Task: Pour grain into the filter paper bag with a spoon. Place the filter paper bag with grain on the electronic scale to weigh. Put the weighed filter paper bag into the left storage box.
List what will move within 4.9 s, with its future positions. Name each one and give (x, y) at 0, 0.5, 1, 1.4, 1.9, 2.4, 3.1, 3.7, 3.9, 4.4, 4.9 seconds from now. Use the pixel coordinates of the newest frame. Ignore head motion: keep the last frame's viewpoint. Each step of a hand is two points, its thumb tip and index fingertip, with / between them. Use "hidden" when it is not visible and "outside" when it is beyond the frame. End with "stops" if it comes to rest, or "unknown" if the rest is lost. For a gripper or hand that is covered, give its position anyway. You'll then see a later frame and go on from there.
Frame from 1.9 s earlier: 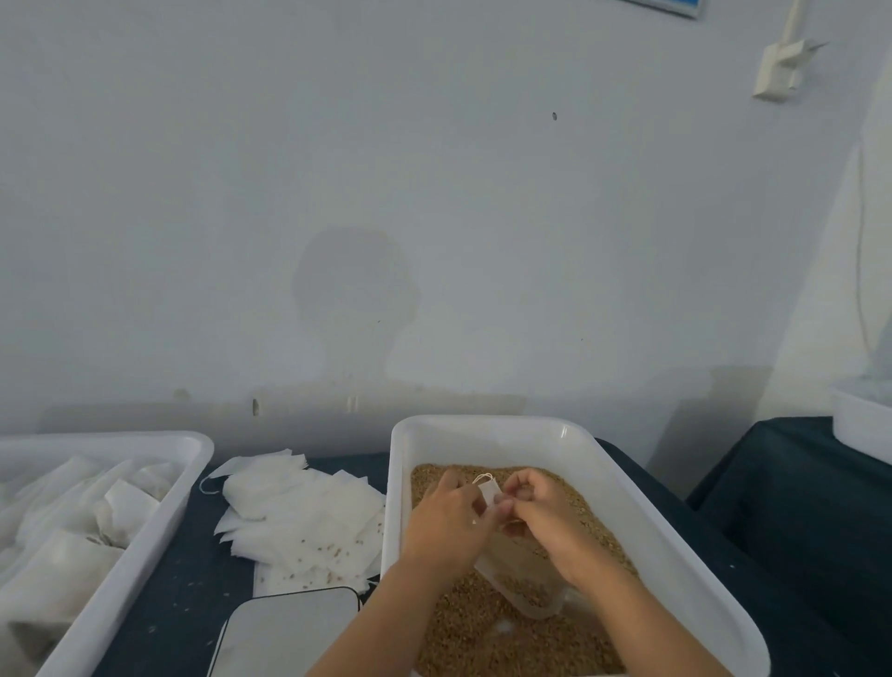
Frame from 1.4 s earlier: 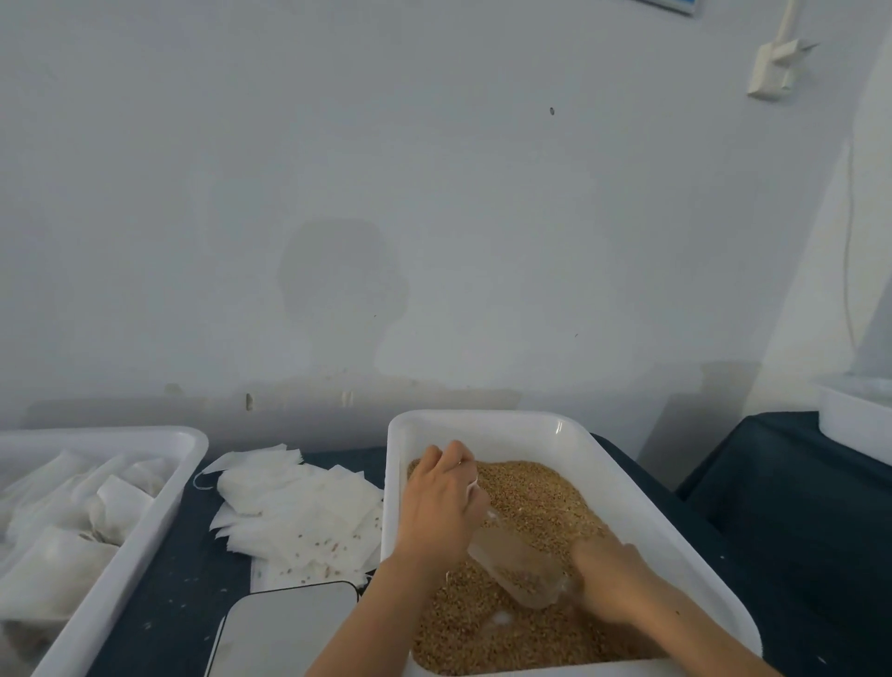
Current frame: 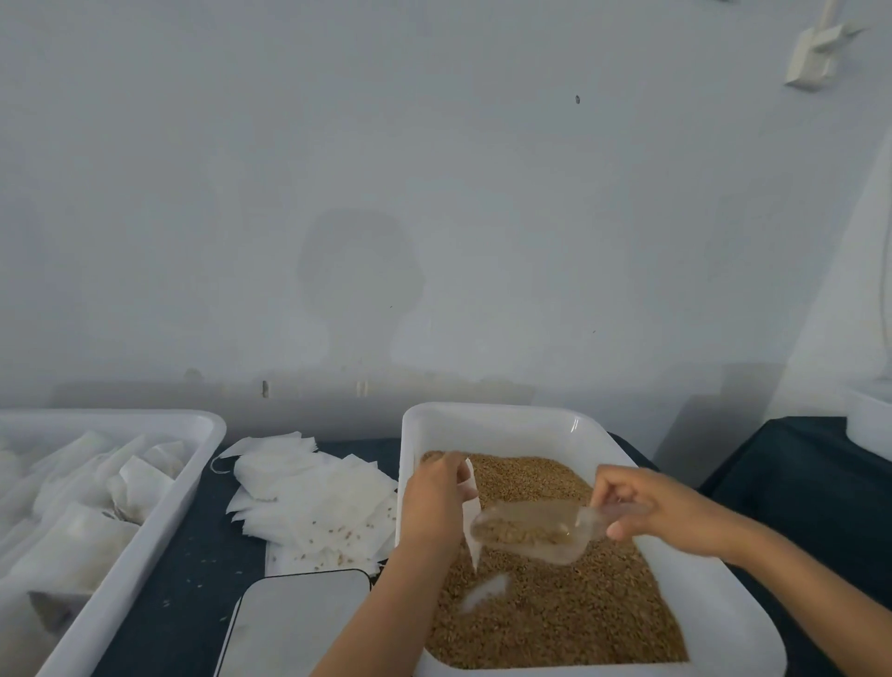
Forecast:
clear plastic scoop: (549, 530) (567, 480) (552, 455) (582, 450) (539, 545) (502, 561) stops
white filter paper bag: (471, 516) (489, 523) (489, 528) (488, 527) (492, 491) (443, 464) (302, 593) (304, 605) stops
left hand: (459, 480)/(463, 483) (491, 505)/(492, 505) (493, 507)/(493, 509) (467, 476)/(472, 484) (479, 456)/(480, 463) (431, 427)/(409, 405) (294, 574)/(276, 594) (202, 575)/(202, 566) (206, 578)/(206, 564) (223, 579)/(221, 570) (302, 566)/(272, 525)
right hand: (602, 534)/(600, 520) (613, 469)/(609, 459) (609, 410)/(568, 415) (641, 428)/(597, 414) (567, 549)/(567, 542) (448, 463)/(440, 450) (299, 573)/(325, 592) (352, 569)/(354, 544) (352, 569)/(353, 550) (351, 577)/(350, 557) (324, 551)/(326, 520)

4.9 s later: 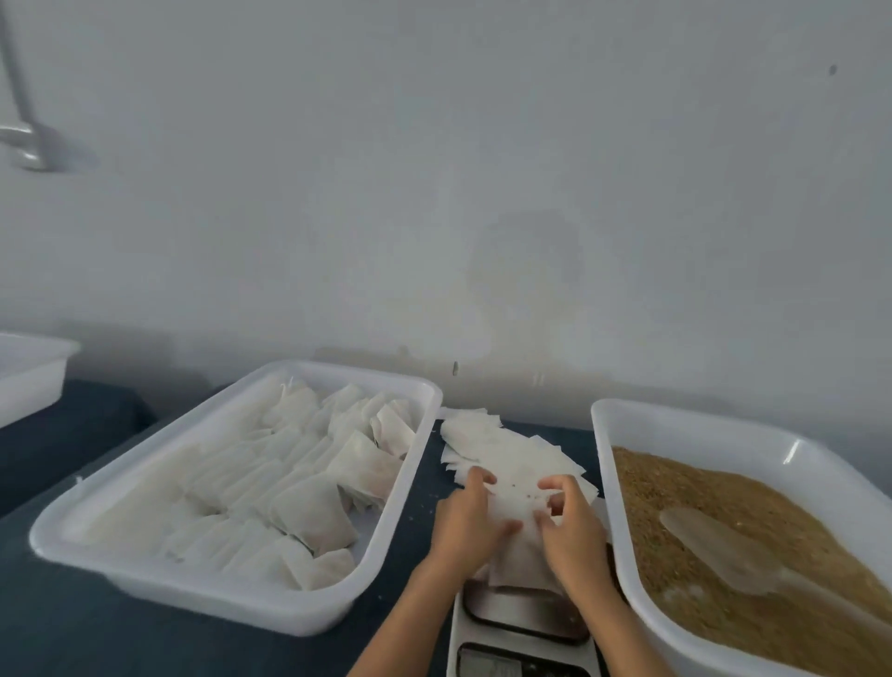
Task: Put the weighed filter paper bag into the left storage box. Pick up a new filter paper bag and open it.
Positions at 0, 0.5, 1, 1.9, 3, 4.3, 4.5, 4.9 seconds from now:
white filter paper bag: (520, 544) (396, 432) (323, 502) (335, 485) (335, 485) hidden hidden hidden
white filter paper bag: hidden hidden hidden (512, 460) (676, 434) (719, 533) (720, 513) (715, 492)
left hand: (520, 516)/(492, 477) (391, 402)/(388, 416) (318, 494)/(316, 496) (437, 414)/(438, 404) (637, 391)/(644, 414) (724, 511)/(727, 512) (694, 495)/(706, 490) (720, 494)/(707, 498)
right hand: (534, 509)/(536, 483) (425, 392)/(424, 371) (343, 521)/(356, 508) (525, 444)/(520, 445) (690, 406)/(718, 422) (714, 492)/(718, 516) (730, 509)/(728, 522) (750, 490)/(744, 519)

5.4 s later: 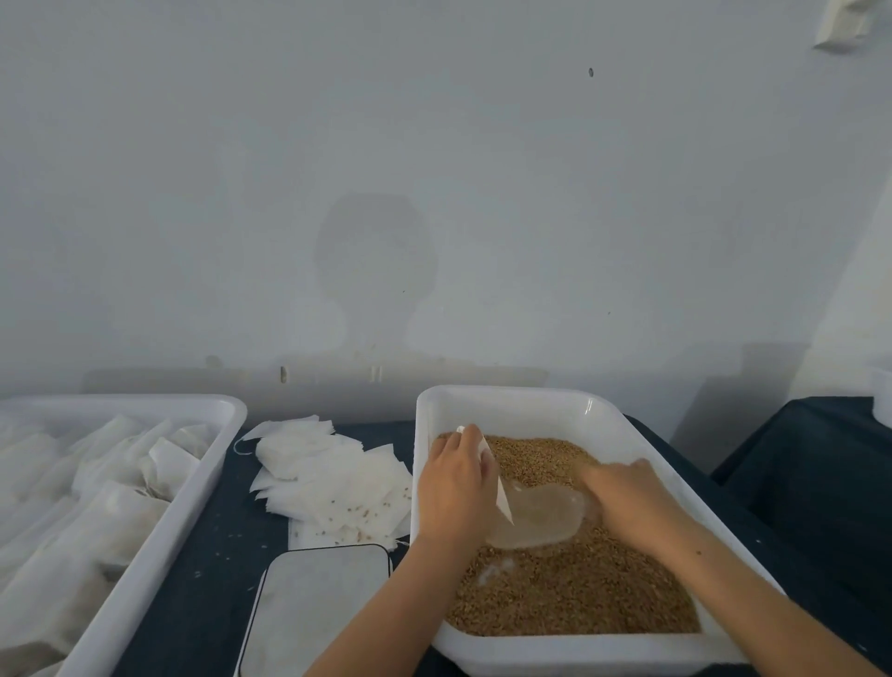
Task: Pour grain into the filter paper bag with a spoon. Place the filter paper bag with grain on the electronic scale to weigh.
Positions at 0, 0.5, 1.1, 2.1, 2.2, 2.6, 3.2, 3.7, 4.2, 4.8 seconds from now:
clear plastic scoop: (549, 514) (529, 584) (544, 533) (572, 442) (569, 439) (576, 421) (549, 511) (547, 520) stops
white filter paper bag: (496, 486) (478, 447) (480, 473) (503, 506) (502, 511) (500, 518) (492, 478) (501, 463) (513, 448) (321, 530)
left hand: (481, 440)/(479, 447) (484, 446)/(486, 438) (479, 447)/(482, 460) (522, 482)/(517, 478) (521, 483)/(514, 479) (499, 465)/(499, 472) (470, 435)/(475, 452) (468, 431)/(476, 439) (492, 439)/(483, 453) (291, 505)/(274, 528)
right hand: (589, 494)/(578, 493) (551, 553)/(539, 557) (585, 526)/(573, 523) (613, 407)/(599, 416) (620, 396)/(596, 408) (634, 385)/(602, 385) (582, 521)/(577, 501) (508, 445)/(526, 470) (527, 422)/(555, 452) (347, 494)/(339, 511)

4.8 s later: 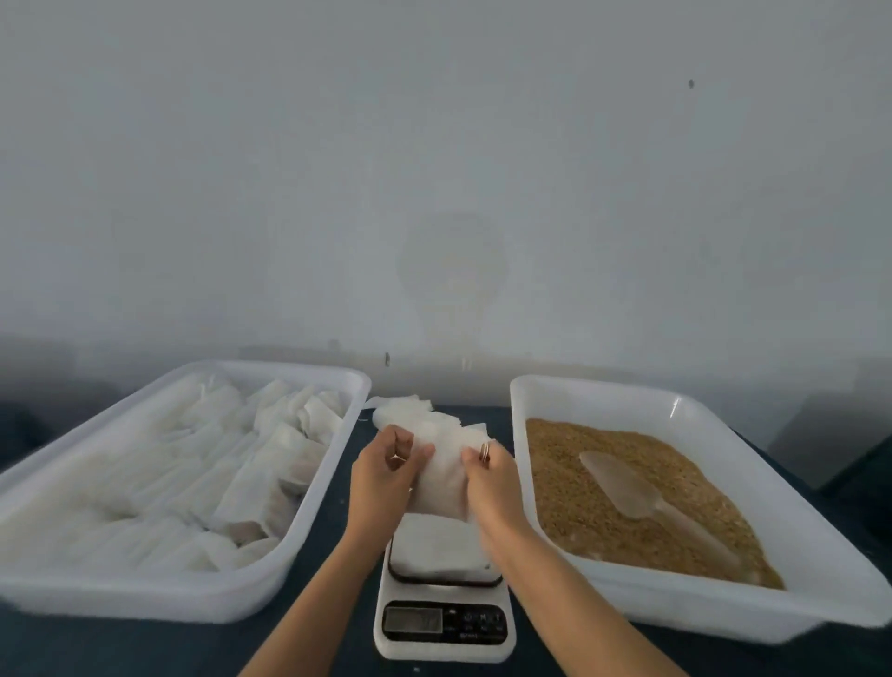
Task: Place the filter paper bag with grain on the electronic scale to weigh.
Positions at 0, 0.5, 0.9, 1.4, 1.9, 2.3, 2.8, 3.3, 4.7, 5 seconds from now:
white filter paper bag: (446, 472) (445, 504) (446, 506) (446, 506) (445, 506) (429, 498) (555, 410) (659, 427) (610, 508) (610, 508)
left hand: (426, 447)/(417, 461) (428, 481)/(419, 486) (385, 481)/(383, 478) (378, 488)/(381, 482) (418, 482)/(421, 472) (433, 464)/(426, 464) (548, 386)/(538, 386) (615, 407)/(603, 418) (571, 428)/(573, 417) (558, 448)/(562, 449)
right hand: (467, 446)/(461, 458) (466, 475)/(460, 492) (487, 480)/(482, 465) (484, 485)/(477, 473) (467, 475)/(469, 458) (450, 468)/(441, 436) (569, 384)/(562, 365) (629, 460)/(639, 441) (604, 435)/(607, 445) (598, 447)/(599, 452)

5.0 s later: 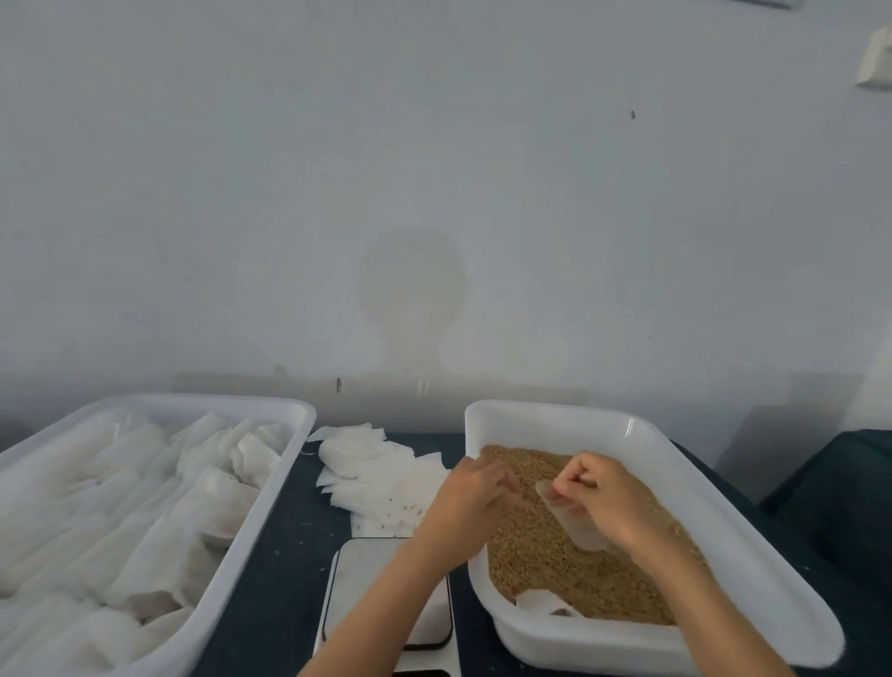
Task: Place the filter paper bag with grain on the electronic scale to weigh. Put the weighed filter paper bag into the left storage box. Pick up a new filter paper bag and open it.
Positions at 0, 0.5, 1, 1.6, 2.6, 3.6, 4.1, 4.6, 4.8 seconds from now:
white filter paper bag: (546, 604) (558, 597) (556, 501) (389, 524) (390, 554) (331, 459) (198, 533) (186, 551) (186, 551)
left hand: (510, 486)/(515, 485) (536, 605)/(525, 593) (536, 465)/(529, 472) (395, 490)/(376, 520) (322, 523)/(330, 529) (310, 462)/(307, 474) (167, 516)/(171, 526) (162, 495)/(147, 487) (203, 445)/(193, 443)
right hand: (551, 482)/(552, 488) (581, 608)/(555, 608) (562, 494)/(560, 496) (428, 486)/(424, 490) (436, 524)/(433, 515) (340, 438)/(333, 423) (220, 472)/(210, 479) (337, 453)/(342, 431) (372, 504)/(405, 459)

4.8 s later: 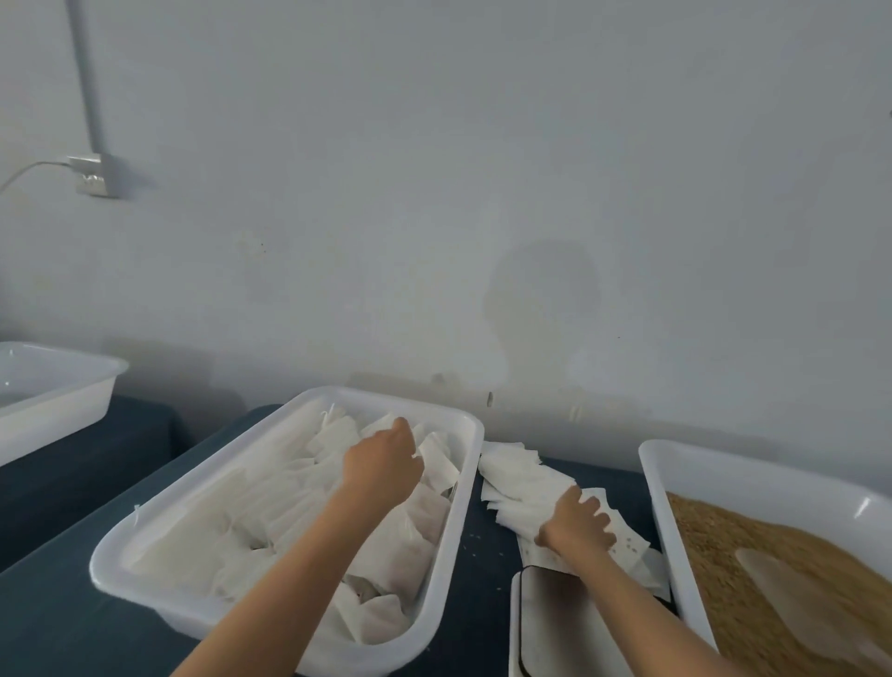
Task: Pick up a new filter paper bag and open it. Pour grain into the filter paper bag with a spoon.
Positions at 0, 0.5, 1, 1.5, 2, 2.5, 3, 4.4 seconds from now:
clear plastic scoop: (822, 624) (822, 624) (822, 624) (822, 624) (822, 624) (822, 624) (822, 624) (768, 580)
white filter paper bag: hidden (572, 502) (710, 456) (824, 566) (817, 576) (825, 582) (799, 569) (752, 601)
left hand: (410, 447)/(402, 444) (472, 450)/(469, 451) (708, 451)/(708, 463) (836, 550)/(837, 565) (802, 536)/(828, 568) (811, 553)/(807, 583) (764, 546)/(766, 545) (725, 504)/(730, 519)
right hand: (542, 532)/(576, 491) (581, 496)/(577, 496) (719, 443)/(728, 457) (810, 541)/(825, 570) (812, 539)/(800, 554) (826, 535)/(801, 548) (813, 566)/(815, 575) (803, 578)/(801, 581)

